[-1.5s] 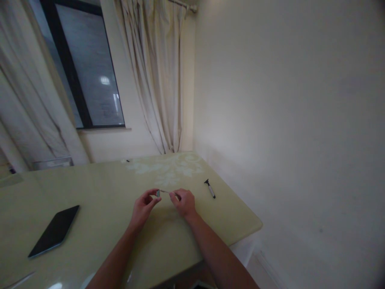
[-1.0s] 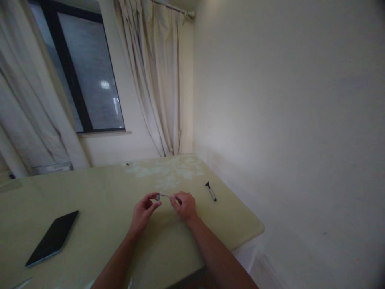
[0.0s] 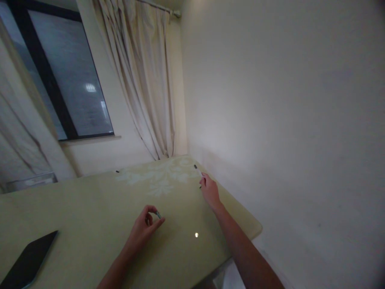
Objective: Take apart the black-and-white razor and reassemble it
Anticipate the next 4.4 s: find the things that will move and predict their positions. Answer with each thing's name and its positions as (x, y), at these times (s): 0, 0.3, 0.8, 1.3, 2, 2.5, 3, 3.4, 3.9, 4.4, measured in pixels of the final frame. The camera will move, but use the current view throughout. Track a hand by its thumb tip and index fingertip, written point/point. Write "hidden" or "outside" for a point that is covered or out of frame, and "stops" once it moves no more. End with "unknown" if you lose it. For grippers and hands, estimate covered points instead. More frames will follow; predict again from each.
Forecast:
black-and-white razor handle: (207, 195) (207, 195) (205, 191) (194, 193) (194, 198) stops
razor blade cartridge: (159, 215) (181, 207) (187, 200) (183, 202) stops
razor blade cartridge: (201, 186) (201, 186) (200, 186) (189, 188) stops
small white cleaning brush: (200, 173) (210, 182) hidden hidden (197, 191) stops
left hand: (163, 216)/(158, 213) (183, 210)/(180, 204) (189, 202)/(186, 200) (185, 204)/(181, 201) stops
right hand: (202, 179)/(200, 175) (212, 187)/(211, 187) (207, 192)/(205, 193) (194, 195)/(193, 195) (202, 194)/(199, 194) (203, 195)/(200, 193) (204, 195)/(201, 193) (204, 194)/(201, 193) (204, 193)/(202, 193) (198, 192)/(199, 192)

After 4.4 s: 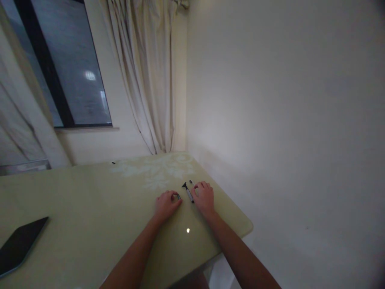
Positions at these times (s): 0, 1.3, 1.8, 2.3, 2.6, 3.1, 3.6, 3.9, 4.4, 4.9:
black-and-white razor handle: (189, 193) (189, 193) (189, 193) (141, 200) (157, 190) (163, 205) (162, 204) (187, 188) (194, 187) (174, 187)
razor blade cartridge: (177, 197) (128, 202) stops
razor blade cartridge: (183, 185) (183, 185) (183, 185) (138, 191) (157, 179) (155, 203) (155, 200) (173, 196) (186, 193) (186, 193)
small white cleaning brush: (194, 187) (190, 188) (154, 196) stops
left hand: (180, 200)/(178, 195) (129, 205)/(129, 201) (128, 205)/(126, 199) (144, 204)/(141, 212) (153, 203)/(151, 208) (155, 207)/(157, 197) (154, 204)/(156, 195) (174, 200)/(174, 193) (169, 197)/(168, 188) (130, 206)/(130, 201)
right hand: (193, 188)/(194, 189) (193, 189)/(194, 184) (156, 197)/(157, 193) (157, 194)/(158, 195) (153, 188)/(151, 191) (162, 201)/(158, 215) (163, 197)/(165, 211) (191, 179)/(182, 190) (200, 180)/(190, 189) (172, 182)/(169, 193)

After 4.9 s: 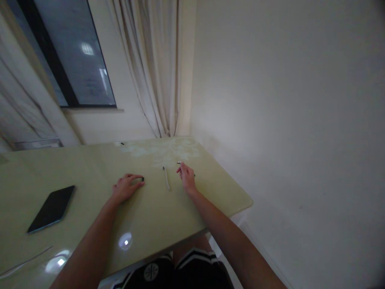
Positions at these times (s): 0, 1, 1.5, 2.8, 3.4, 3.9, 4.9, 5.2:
black-and-white razor handle: (181, 168) (169, 174) (169, 175) (168, 177) (167, 178) stops
razor blade cartridge: (143, 179) (162, 178) (163, 178) (158, 175) stops
left hand: (142, 181)/(141, 178) (163, 182)/(162, 174) (164, 182)/(163, 174) (157, 178)/(159, 170) stops
right hand: (181, 162)/(177, 172) (164, 179)/(160, 182) (166, 179)/(163, 182) (165, 179)/(163, 178) (164, 180)/(161, 178) (163, 180)/(159, 178) stops

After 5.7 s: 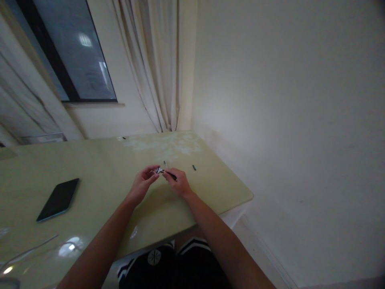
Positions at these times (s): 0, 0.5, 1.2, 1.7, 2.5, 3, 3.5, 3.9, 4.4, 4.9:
black-and-white razor handle: (168, 173) (169, 171) (199, 165) (201, 168) stops
razor blade cartridge: (158, 169) (159, 166) (195, 161) stops
razor blade cartridge: (194, 167) (194, 167) (194, 167) (192, 165) (162, 173) (164, 173) (167, 173) (170, 173) (162, 170) (161, 171)
small white cleaning brush: (165, 165) (165, 165) (167, 169) (172, 164) (181, 155) (175, 168) (176, 165) (176, 165) (171, 169) (169, 169)
left hand: (160, 174)/(159, 167) (161, 174)/(160, 165) (170, 173)/(167, 180) (196, 167)/(194, 166) (167, 176)/(161, 171) (167, 177)/(164, 171) (170, 179)/(165, 172) (171, 178)/(168, 172) (165, 174)/(160, 168) (165, 174)/(160, 168)
right hand: (163, 174)/(160, 172) (165, 170)/(163, 168) (196, 163)/(198, 167) (209, 154)/(202, 162) (179, 158)/(177, 163) (166, 172)/(167, 175) (169, 171)/(169, 175) (168, 172)/(169, 174) (172, 166)/(167, 171) (170, 168)/(167, 172)

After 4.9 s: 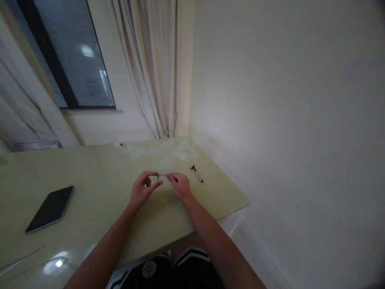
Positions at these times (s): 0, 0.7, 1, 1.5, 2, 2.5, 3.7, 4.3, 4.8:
right hand: (166, 175)/(164, 179) (166, 175)/(164, 179) (166, 176)/(164, 179) (166, 176)/(165, 181) (165, 177)/(168, 185) (165, 177)/(169, 185) stops

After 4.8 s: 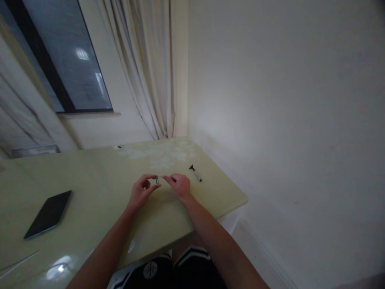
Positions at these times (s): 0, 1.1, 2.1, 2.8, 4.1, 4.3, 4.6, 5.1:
black-and-white razor handle: (196, 173) (196, 173) (187, 173) (158, 179) (158, 179) (158, 179) (158, 179) (159, 174)
razor blade cartridge: (191, 166) (191, 166) (183, 168) (155, 171) (155, 171) (155, 171) (155, 171) (155, 167)
razor blade cartridge: (157, 181) (185, 175) (143, 182) stops
small white cleaning brush: (165, 177) (203, 168) (170, 177) stops
left hand: (160, 183)/(156, 178) (188, 177)/(185, 174) (145, 183)/(142, 181) (147, 183)/(145, 181) (149, 183)/(148, 178) (144, 182)/(145, 180) (145, 179)/(144, 177) (163, 179)/(161, 186)
right hand: (165, 175)/(170, 184) (203, 170)/(203, 170) (188, 174)/(187, 173) (189, 170)/(189, 167) (174, 175)/(174, 171) (177, 174)/(175, 172) stops

